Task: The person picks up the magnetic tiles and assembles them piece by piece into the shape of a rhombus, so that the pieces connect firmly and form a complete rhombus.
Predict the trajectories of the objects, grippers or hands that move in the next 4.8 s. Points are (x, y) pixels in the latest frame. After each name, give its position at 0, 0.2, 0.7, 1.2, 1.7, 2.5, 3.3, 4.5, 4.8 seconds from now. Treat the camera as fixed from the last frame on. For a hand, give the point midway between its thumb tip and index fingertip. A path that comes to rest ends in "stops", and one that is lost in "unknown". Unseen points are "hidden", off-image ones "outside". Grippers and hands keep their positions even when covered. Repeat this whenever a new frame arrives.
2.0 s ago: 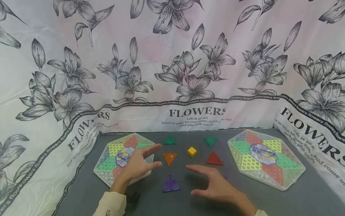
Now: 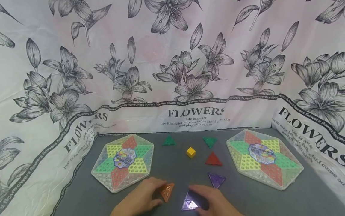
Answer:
orange triangular magnetic tile: (167, 192) (169, 196) (174, 200) (174, 200) (174, 199) (176, 201) (183, 203) (186, 205) (186, 205)
purple triangular magnetic tile: (189, 203) (187, 202) (183, 201) (183, 201) (183, 201) (184, 202) (187, 196) stops
left hand: (169, 192) (168, 194) (174, 195) (177, 195) (177, 196) (183, 198) (184, 202) (169, 169) (168, 148)
right hand: (194, 197) (193, 198) (188, 197) (190, 198) (189, 198) (189, 198) (193, 196) (193, 204) (193, 204)

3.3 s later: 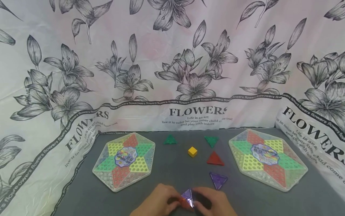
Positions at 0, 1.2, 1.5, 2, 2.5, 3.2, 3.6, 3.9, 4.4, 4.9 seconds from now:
green triangular magnetic tile: (170, 140) (170, 140) (170, 140) (170, 140) (172, 140) (174, 141) (171, 155) (169, 175) (171, 192) (175, 196)
left hand: (185, 202) (171, 169) (169, 147) (172, 133) (175, 137) (179, 140) (177, 153) (174, 172) (175, 187) (178, 191)
right hand: (195, 196) (194, 204) (194, 204) (195, 204) (196, 203) (196, 204) (194, 203) stops

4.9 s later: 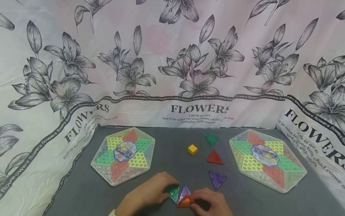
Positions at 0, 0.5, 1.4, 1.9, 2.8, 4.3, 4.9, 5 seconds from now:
orange triangular magnetic tile: (186, 202) (186, 203) (186, 203) (187, 201) (187, 200) (169, 182) (163, 177) (161, 176)
purple triangular magnetic tile: (185, 192) (185, 193) (186, 192) (188, 192) (188, 191) (173, 178) (167, 174) (167, 173)
green triangular magnetic tile: (175, 193) (177, 194) (180, 191) (183, 192) (183, 191) (170, 172) (165, 168) (164, 168)
left hand: (178, 189) (179, 190) (187, 194) (190, 195) (191, 194) (172, 176) (167, 172) (167, 170)

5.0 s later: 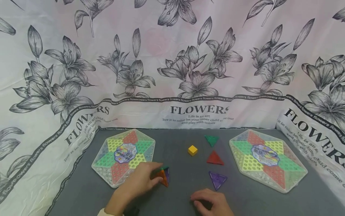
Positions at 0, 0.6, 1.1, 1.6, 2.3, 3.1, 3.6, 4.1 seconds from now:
red triangular magnetic tile: (215, 158) (215, 158) (215, 158) (215, 158) (215, 164) (211, 190) (207, 193) (206, 193)
purple triangular magnetic tile: (218, 179) (218, 179) (218, 179) (220, 181) (207, 190) (192, 190) (194, 192) (196, 193)
left hand: (167, 171) (198, 176) (220, 180) (224, 182) (211, 192) (192, 189) stops
right hand: (195, 200) (222, 160) (217, 154) (214, 155) (215, 161) (213, 186) (209, 191) (209, 191)

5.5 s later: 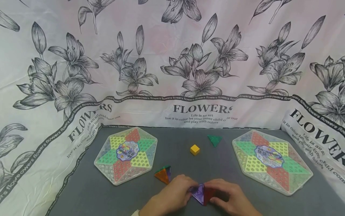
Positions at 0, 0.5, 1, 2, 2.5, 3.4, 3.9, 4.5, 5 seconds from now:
red triangular magnetic tile: (208, 194) (208, 198) (205, 197) stops
purple triangular magnetic tile: (199, 194) (198, 195) (199, 193) (202, 188) stops
left hand: (198, 190) (197, 188) (203, 193) stops
right hand: (209, 191) (211, 195) (209, 195) (205, 199) (208, 194) (226, 146) (219, 135) (214, 138) (215, 141)

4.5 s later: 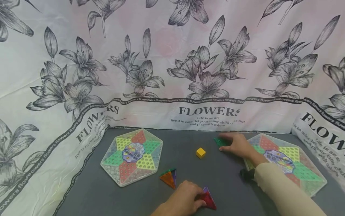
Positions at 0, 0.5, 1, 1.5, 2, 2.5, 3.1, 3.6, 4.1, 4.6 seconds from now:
red triangular magnetic tile: (208, 200) (208, 201) (208, 200) (209, 200) (209, 200) (209, 200) (208, 200) (207, 198) (211, 197) (216, 198)
purple triangular magnetic tile: (206, 190) (206, 190) (206, 190) (206, 190) (206, 189) (206, 190) (207, 189) (206, 188) (209, 187) (213, 187)
green triangular magnetic tile: (221, 142) (221, 146) (226, 169) (222, 191) (216, 195) (216, 195) (213, 192) (212, 193) (212, 188) (217, 187)
left hand: (209, 199) (209, 199) (208, 200) (208, 199) (208, 198) (208, 199) (208, 200) (209, 200) (213, 198) (218, 203)
right hand: (221, 141) (221, 145) (225, 168) (223, 189) (219, 192) (220, 191) (216, 189) (213, 195) (215, 193) (220, 192)

